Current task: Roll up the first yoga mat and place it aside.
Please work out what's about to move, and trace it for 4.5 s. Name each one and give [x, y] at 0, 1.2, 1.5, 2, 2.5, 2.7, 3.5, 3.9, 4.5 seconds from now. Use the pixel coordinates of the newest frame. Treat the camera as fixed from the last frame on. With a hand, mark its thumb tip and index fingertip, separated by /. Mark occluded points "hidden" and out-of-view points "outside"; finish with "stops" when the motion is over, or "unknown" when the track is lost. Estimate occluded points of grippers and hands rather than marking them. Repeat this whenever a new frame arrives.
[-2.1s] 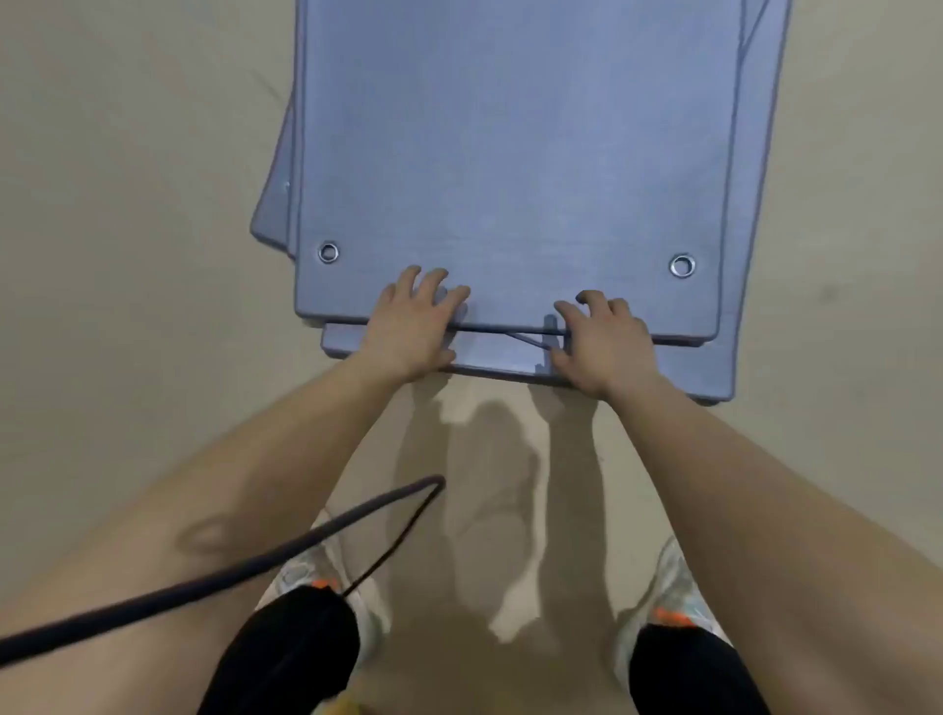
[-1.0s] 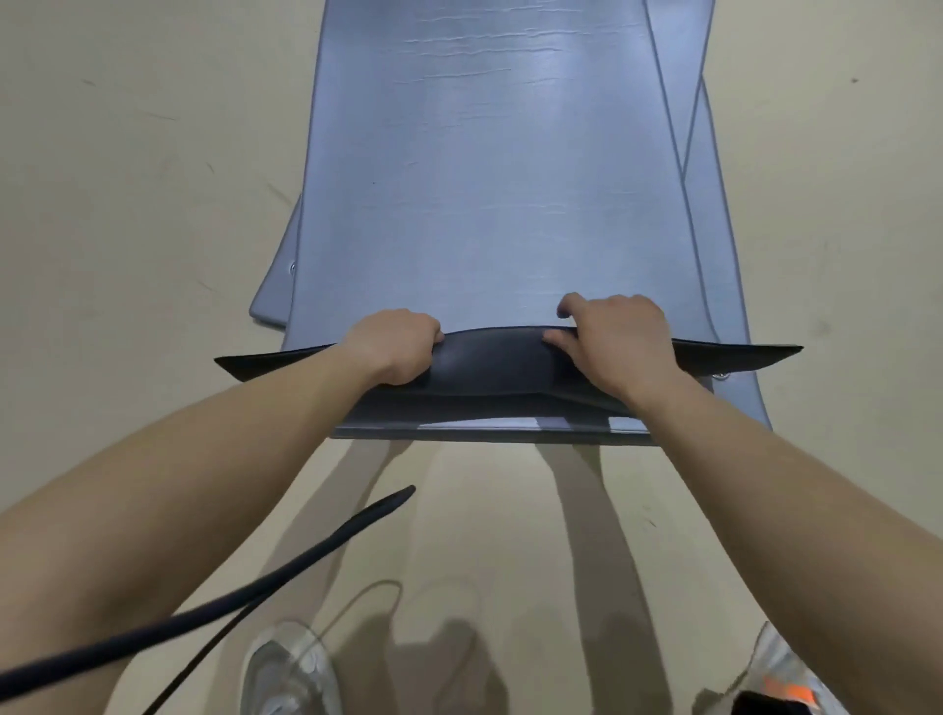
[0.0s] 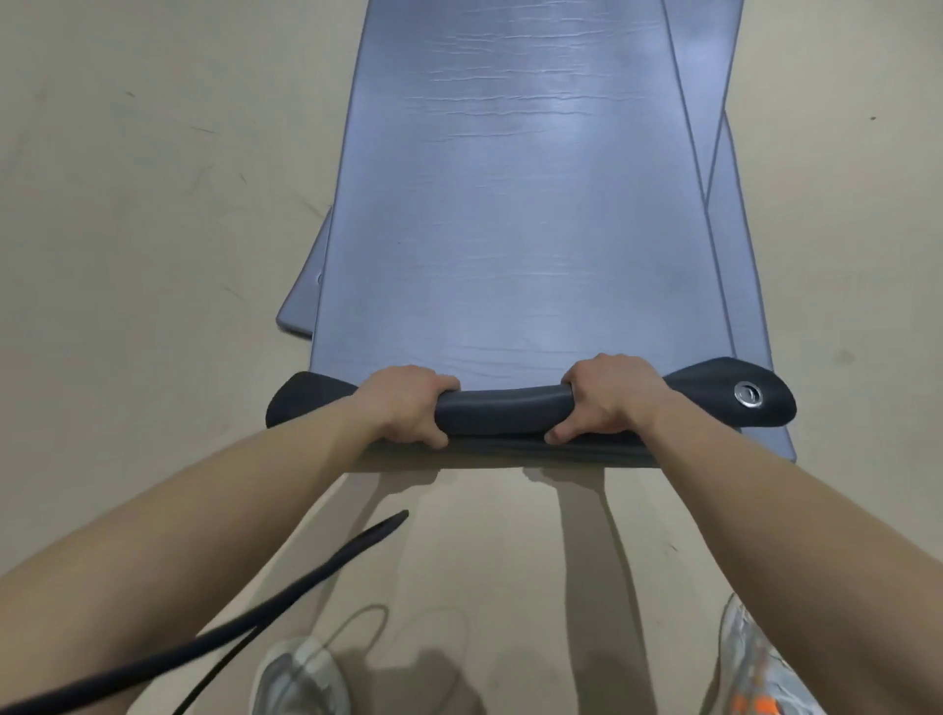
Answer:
left hand: [445, 440]/[448, 403] [462, 395]/[459, 316] [457, 417]/[462, 360] [462, 391]/[461, 327] [462, 420]/[457, 357] [466, 413]/[462, 350] [449, 400]/[452, 333] [458, 404]/[460, 310] [453, 374]/[457, 280]
right hand: [542, 437]/[573, 402] [549, 391]/[549, 319] [549, 416]/[549, 354] [542, 393]/[544, 319] [545, 423]/[546, 361] [547, 451]/[549, 344] [552, 398]/[541, 331] [552, 407]/[547, 327] [552, 370]/[544, 266]

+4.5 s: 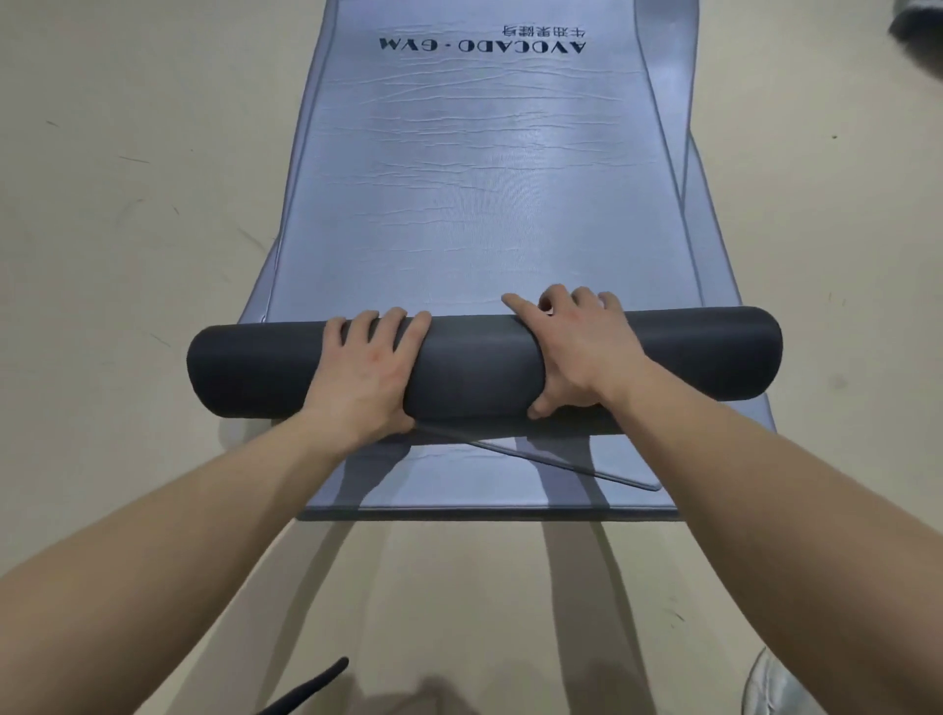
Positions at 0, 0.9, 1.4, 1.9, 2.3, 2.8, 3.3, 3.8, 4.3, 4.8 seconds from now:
blue-grey yoga mat with black underside: [483, 265] [482, 304] [485, 312] [490, 314] [486, 304] [504, 328] [501, 363] [498, 363] [499, 355] [504, 332]
left hand: [415, 426]/[414, 318] [429, 483]/[443, 363] [421, 482]/[433, 388] [442, 484]/[414, 369] [421, 442]/[428, 324] [440, 439]/[435, 326] [431, 462]/[428, 372] [424, 498]/[425, 356] [423, 449]/[428, 340] [442, 397]/[411, 307]
right hand: [528, 418]/[513, 299] [527, 486]/[520, 359] [532, 482]/[514, 390] [518, 450]/[506, 332] [561, 440]/[546, 329] [550, 459]/[549, 337] [538, 465]/[547, 367] [550, 473]/[528, 332] [541, 443]/[526, 342] [541, 401]/[531, 315]

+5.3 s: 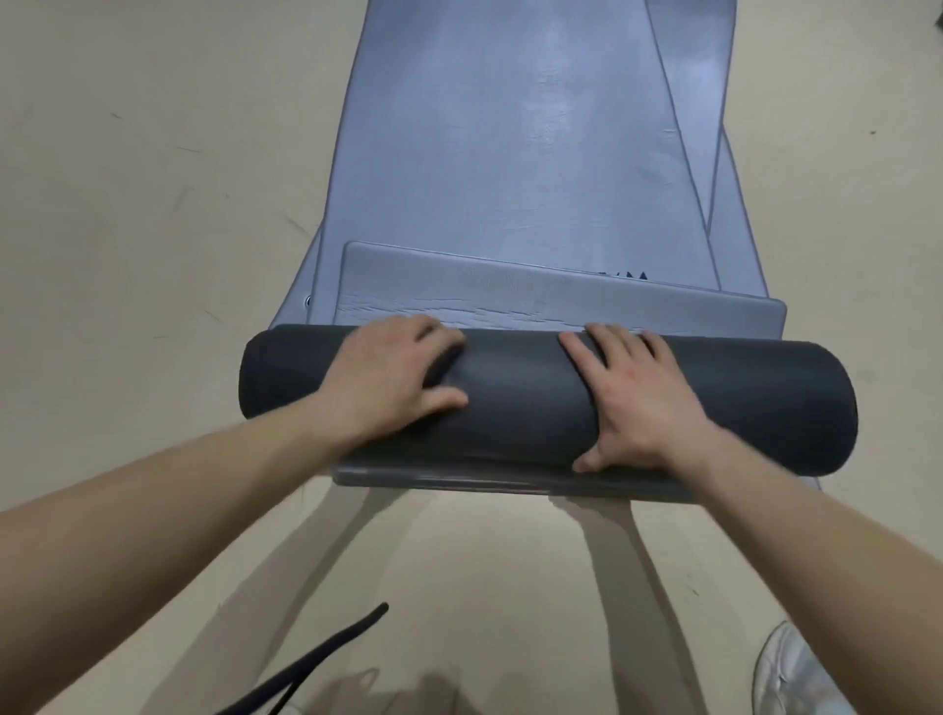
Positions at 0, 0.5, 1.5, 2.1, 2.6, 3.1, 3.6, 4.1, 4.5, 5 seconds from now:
blue-grey yoga mat with black underside: [542, 376] [542, 332] [629, 410] [884, 386] outside outside outside outside outside outside
left hand: [480, 424]/[457, 333] [464, 400]/[466, 284] [658, 473]/[560, 397] [916, 461]/[808, 373] outside outside outside outside outside outside
right hand: [572, 481]/[566, 334] [570, 391]/[562, 280] [635, 442]/[639, 428] [904, 399]/[903, 395] outside outside outside outside outside outside

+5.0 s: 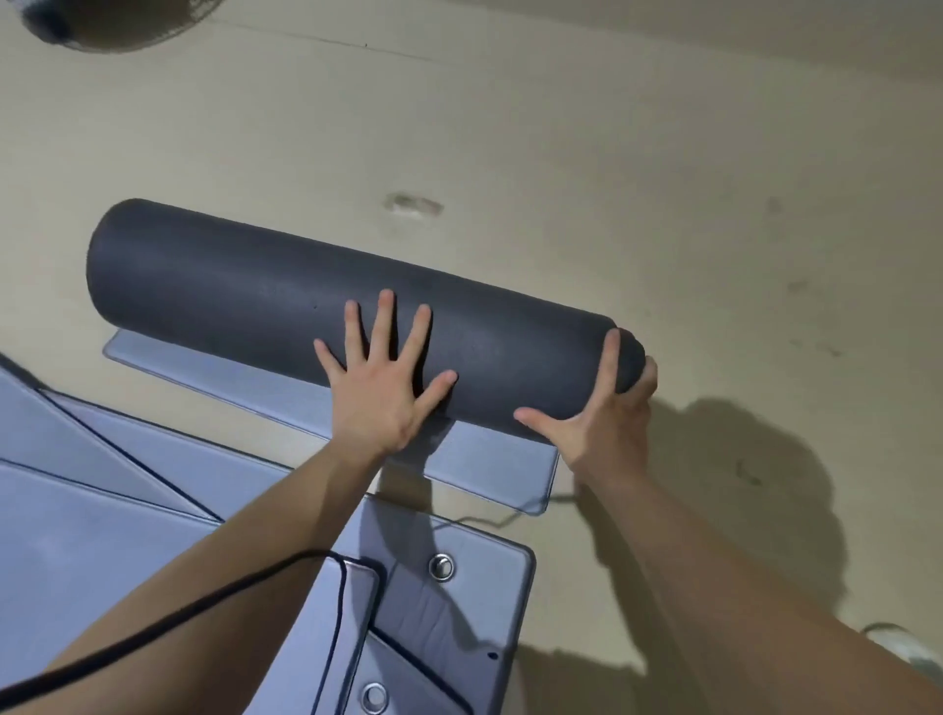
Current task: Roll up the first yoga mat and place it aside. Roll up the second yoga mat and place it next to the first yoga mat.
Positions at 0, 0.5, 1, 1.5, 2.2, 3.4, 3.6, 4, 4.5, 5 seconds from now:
blue-grey yoga mat with black underside: [361, 332] [294, 211] outside stops
blue-grey yoga mat with black underside: [88, 560] [88, 560] [88, 560] [88, 560] outside outside outside outside outside outside
left hand: [443, 365]/[417, 311] [382, 226]/[353, 171] [440, 380]/[392, 311] [410, 449]/[392, 428] outside outside outside outside outside outside
right hand: [514, 414]/[613, 334] [445, 257]/[519, 187] [475, 384]/[504, 310] [428, 460]/[397, 429] outside outside outside outside outside outside

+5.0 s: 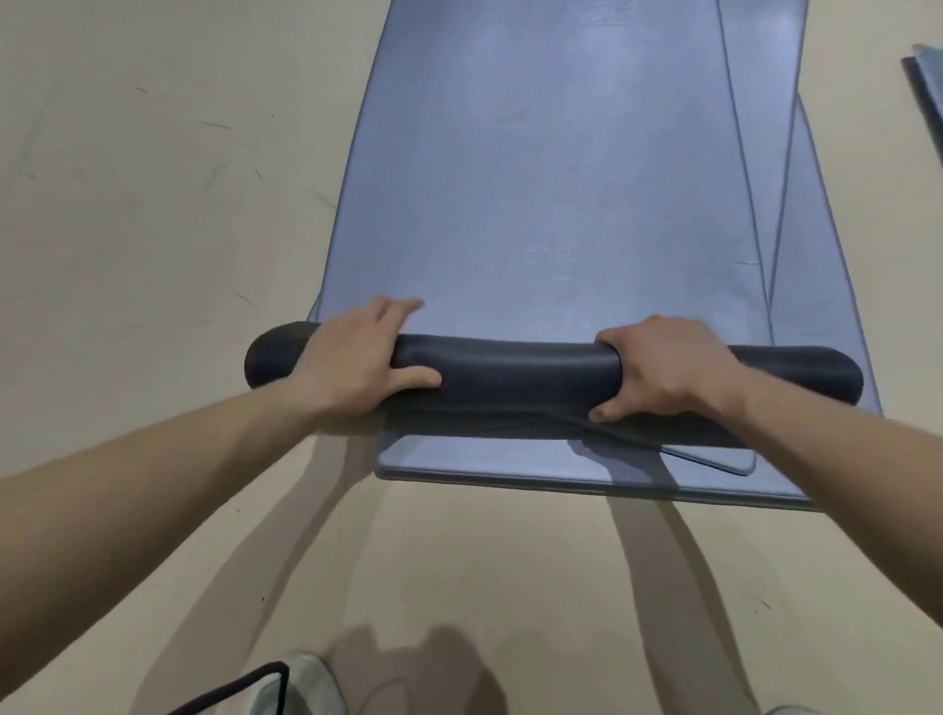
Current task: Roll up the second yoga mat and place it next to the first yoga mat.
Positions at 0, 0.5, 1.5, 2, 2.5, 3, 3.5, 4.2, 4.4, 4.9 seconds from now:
blue-grey yoga mat with black underside: [548, 236] [538, 228] [542, 235] [545, 219] [544, 237] [540, 221] [534, 223] [536, 243] [531, 228] [547, 259]
left hand: [442, 377]/[420, 315] [425, 415]/[419, 357] [458, 444]/[464, 341] [471, 392]/[456, 310] [478, 408]/[462, 331] [473, 412]/[473, 302] [485, 409]/[479, 312] [488, 415]/[479, 303] [472, 390]/[477, 264] [477, 424]/[489, 316]
right hand: [585, 416]/[605, 368] [592, 415]/[594, 354] [608, 439]/[575, 357] [590, 380]/[573, 314] [595, 460]/[586, 333] [587, 392]/[563, 293] [578, 404]/[558, 306] [570, 422]/[547, 291] [572, 397]/[558, 275] [591, 450]/[578, 321]

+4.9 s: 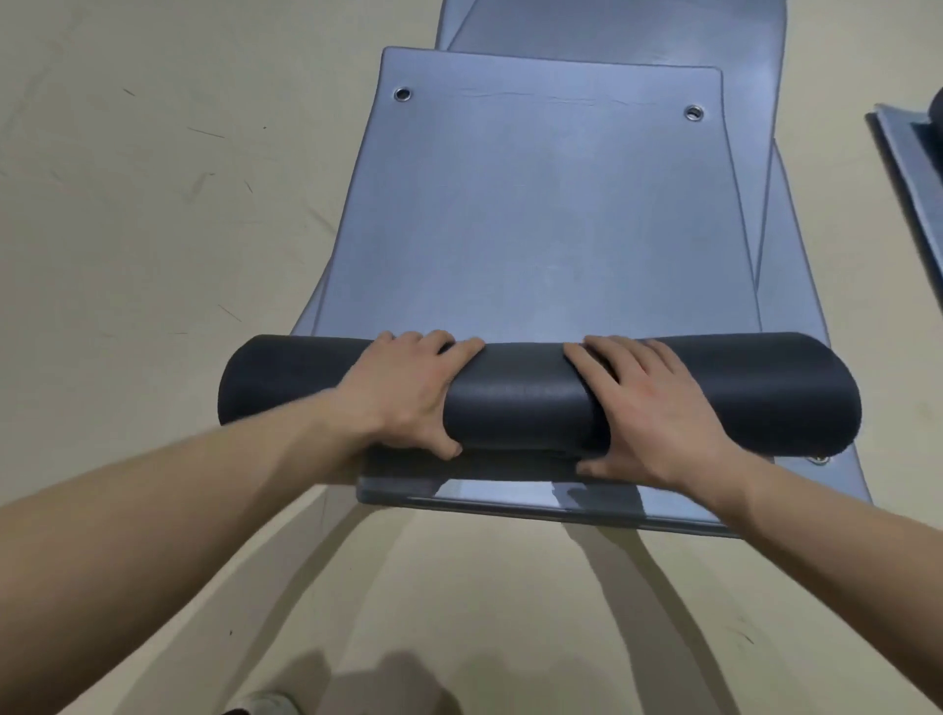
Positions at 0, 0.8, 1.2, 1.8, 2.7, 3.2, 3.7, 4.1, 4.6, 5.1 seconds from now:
blue-grey yoga mat with black underside: [542, 288] [551, 297] [554, 341] [553, 336] [559, 331] [558, 366] [552, 351] [561, 359] [583, 379] [563, 341]
left hand: [468, 451]/[482, 340] [470, 409]/[470, 315] [471, 465]/[460, 391] [469, 479]/[482, 343] [502, 430]/[482, 323] [481, 384]/[456, 316] [469, 458]/[473, 325] [468, 427]/[478, 307] [481, 405]/[490, 326] [473, 383]/[471, 272]
right hand: [581, 480]/[571, 349] [567, 437]/[563, 309] [583, 481]/[555, 373] [580, 493]/[577, 351] [576, 440]/[561, 313] [572, 456]/[587, 363] [588, 438]/[564, 316] [590, 462]/[577, 330] [575, 462]/[572, 312] [555, 435]/[544, 287]

